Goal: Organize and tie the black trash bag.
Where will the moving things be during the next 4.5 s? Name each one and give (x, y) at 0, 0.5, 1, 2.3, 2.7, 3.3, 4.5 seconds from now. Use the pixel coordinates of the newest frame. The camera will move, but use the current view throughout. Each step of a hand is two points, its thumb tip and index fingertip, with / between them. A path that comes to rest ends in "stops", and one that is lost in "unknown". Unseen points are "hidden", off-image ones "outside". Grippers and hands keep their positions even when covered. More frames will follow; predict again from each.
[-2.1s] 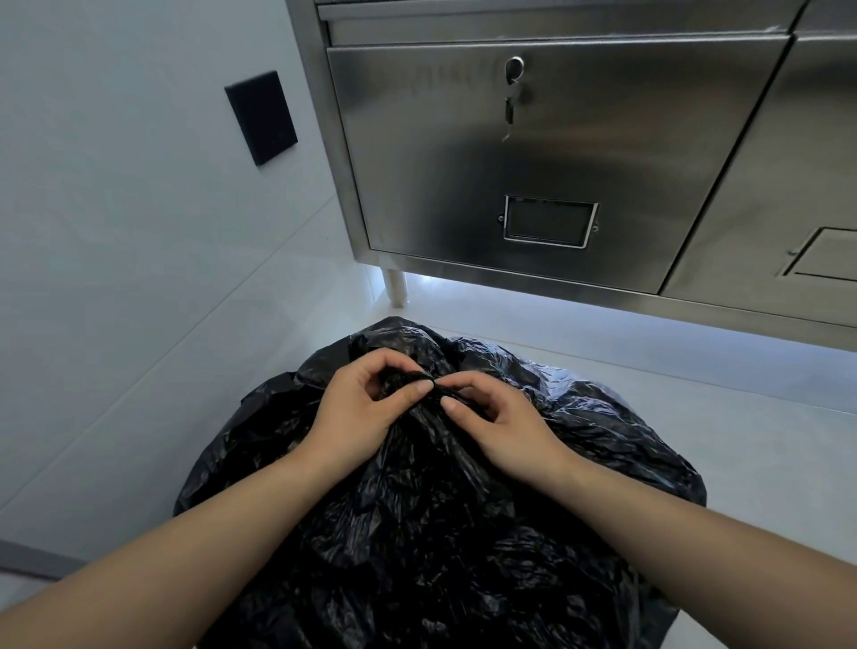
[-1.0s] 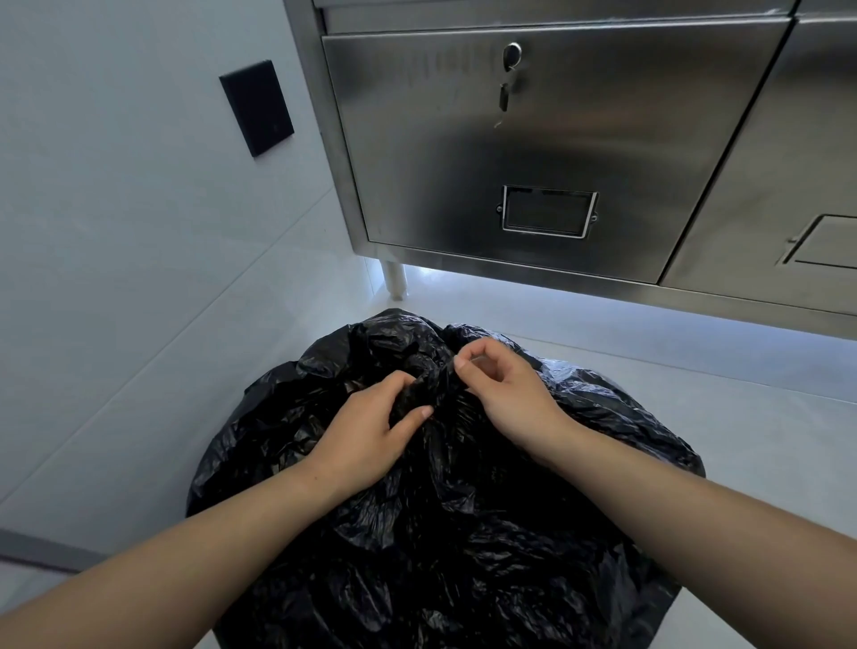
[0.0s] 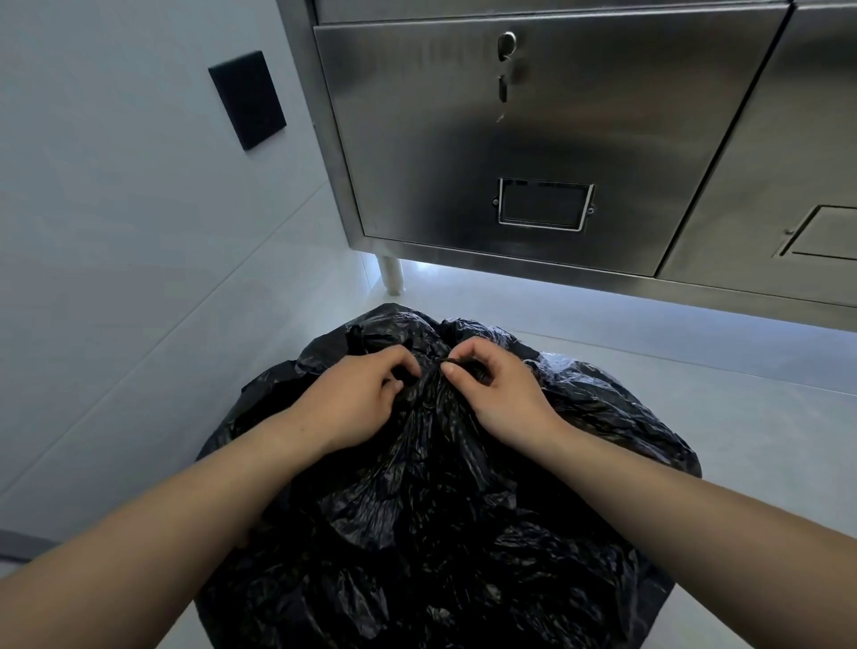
black trash bag: (437, 506) (440, 507) (436, 501) (430, 485) (434, 468) (430, 476) (432, 475)
left hand: (402, 376)/(418, 373) (446, 421)/(427, 378) (421, 398)/(439, 366) (410, 374)/(422, 346) (425, 384)/(434, 335) (441, 389)/(448, 355) (433, 368)/(439, 374)
right hand: (442, 364)/(447, 368) (445, 352)/(451, 359) (453, 363)/(457, 356) (467, 375)/(445, 310) (467, 370)/(455, 350) (456, 376)/(445, 342) (437, 380)/(429, 353)

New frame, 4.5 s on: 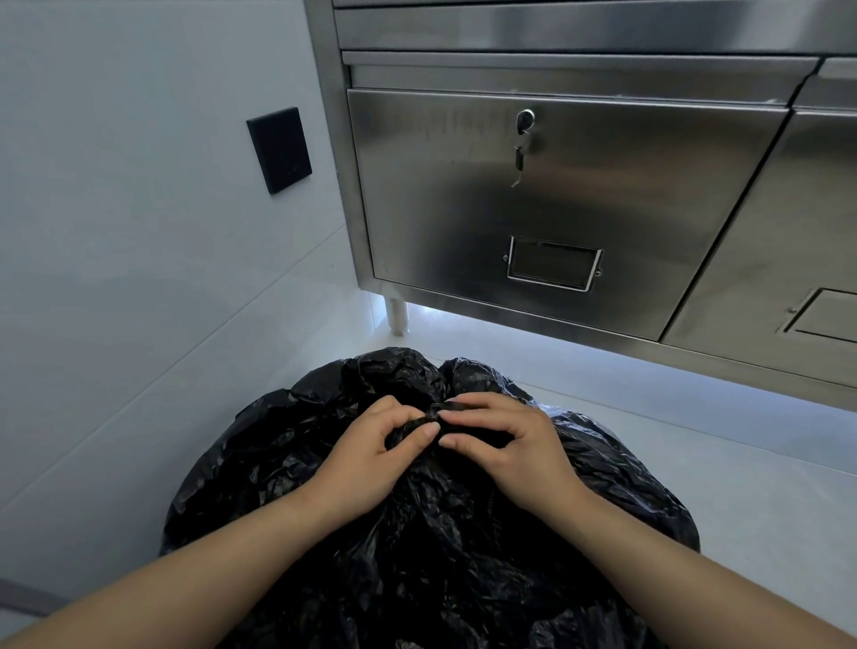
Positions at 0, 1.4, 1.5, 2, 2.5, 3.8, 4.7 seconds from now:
black trash bag: (428, 542) (431, 532) (430, 545) (442, 566) (440, 563) (442, 557) (446, 576)
left hand: (437, 425)/(443, 432) (404, 393)/(414, 394) (421, 419)/(426, 403) (451, 470)/(449, 455) (456, 440)/(462, 435) (450, 413)/(439, 401) (473, 457)/(472, 464)
right hand: (441, 440)/(434, 410) (524, 408)/(537, 401) (524, 429)/(522, 403) (544, 449)/(554, 447) (534, 432)/(535, 426) (547, 399)/(559, 401) (562, 456)/(567, 442)

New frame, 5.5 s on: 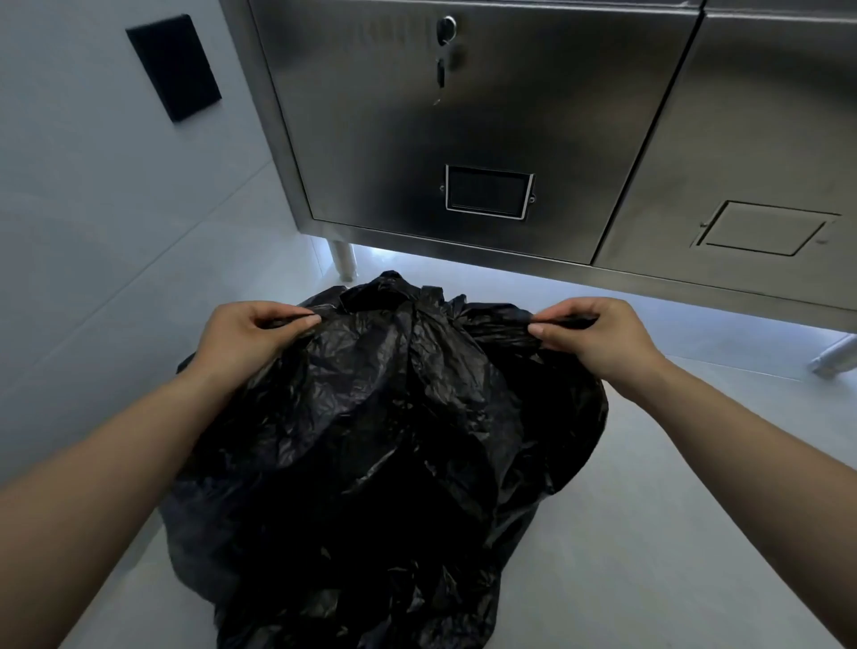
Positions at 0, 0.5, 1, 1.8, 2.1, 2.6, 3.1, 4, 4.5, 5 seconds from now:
black trash bag: (378, 455) (378, 452) (376, 457) (384, 487) (380, 491) (371, 443) (411, 476) (410, 460) (428, 416) (391, 435)
left hand: (323, 318)/(321, 314) (335, 324)/(345, 319) (346, 308)/(350, 319) (342, 357)/(340, 350) (342, 355)/(340, 349) (339, 225)/(342, 221) (417, 349)/(426, 334) (432, 284)/(436, 247) (457, 267)/(457, 225) (408, 343)/(401, 327)
right hand: (527, 330)/(532, 322) (496, 338)/(496, 318) (503, 328)/(506, 328) (522, 378)/(526, 373) (515, 376)/(518, 370) (509, 285)/(514, 277) (581, 402)/(591, 394) (529, 299)/(539, 285) (512, 268)/(518, 258) (430, 317)/(440, 311)

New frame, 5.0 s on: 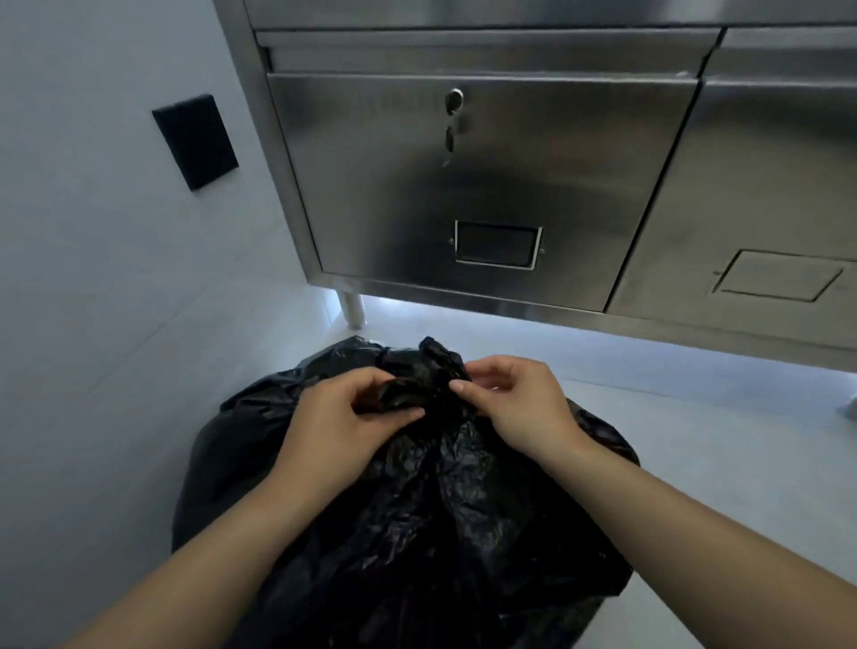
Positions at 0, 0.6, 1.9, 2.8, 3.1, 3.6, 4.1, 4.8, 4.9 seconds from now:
black trash bag: (408, 515) (422, 520) (405, 581) (387, 578) (376, 521) (288, 341) hidden hidden hidden
left hand: (425, 413)/(418, 396) (438, 437)/(440, 428) (413, 482)/(409, 481) (392, 508)/(388, 507) (382, 455)/(381, 451) (265, 401)/(302, 371) unknown
right hand: (446, 382)/(456, 374) (457, 425)/(448, 412) (426, 516)/(407, 460) (392, 520)/(386, 502) (389, 469)/(388, 448) (297, 417)/(286, 384) unknown

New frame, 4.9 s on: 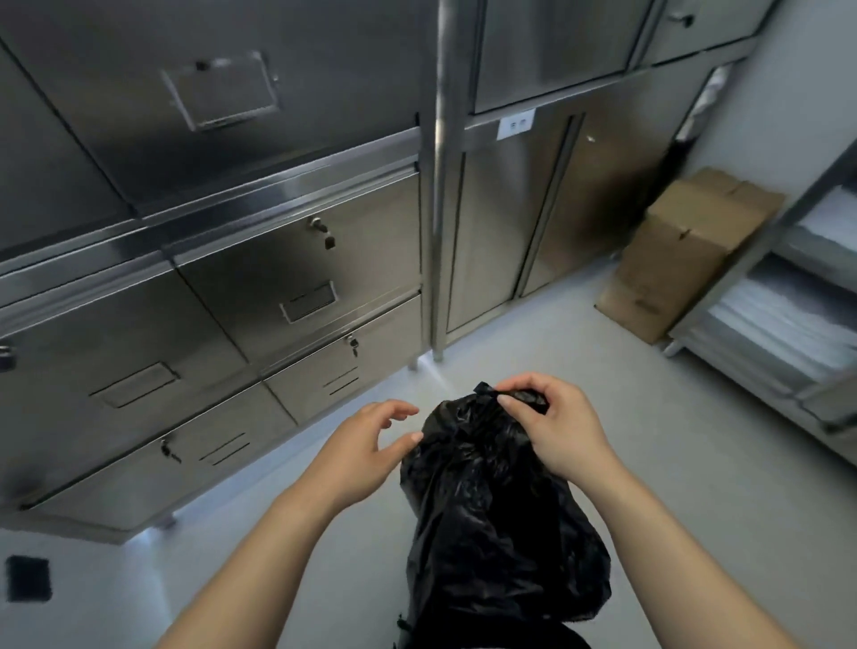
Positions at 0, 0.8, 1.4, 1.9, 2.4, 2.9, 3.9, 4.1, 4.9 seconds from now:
black trash bag: (498, 515) (639, 249) (721, 124) (790, 60) (834, 42) (822, 45) outside outside outside
left hand: (421, 431)/(423, 411) (569, 196)/(572, 190) (667, 104)/(668, 101) (706, 68)/(708, 65) (782, 12)/(781, 29) (782, 43)/(789, 40) outside outside outside
right hand: (498, 398)/(494, 395) (682, 186)/(680, 177) (787, 54)/(789, 42) outside outside outside outside outside outside

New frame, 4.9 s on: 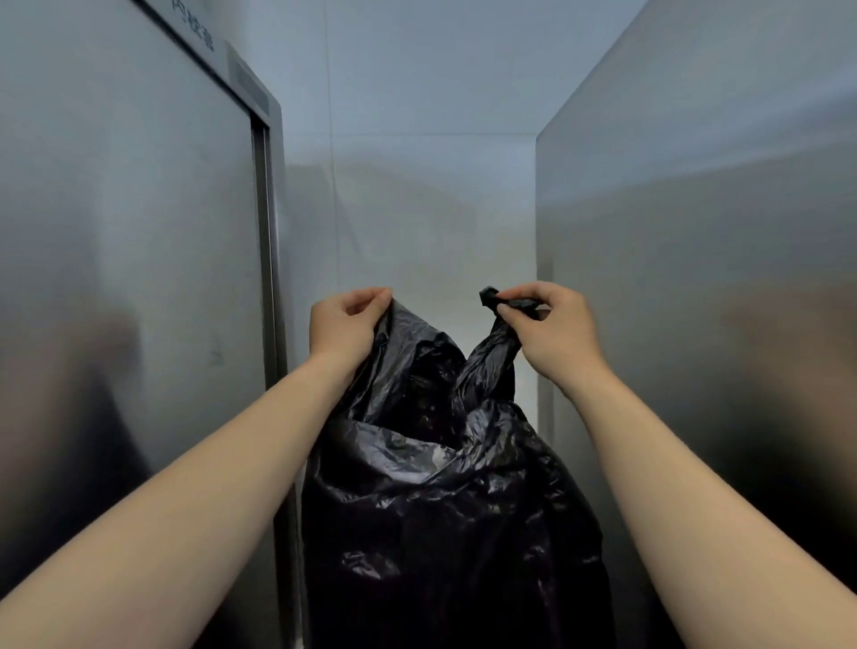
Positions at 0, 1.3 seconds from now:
black trash bag: (449, 508) outside
left hand: (390, 289)/(389, 289) outside
right hand: (496, 306)/(494, 298) (502, 647)/(499, 636)

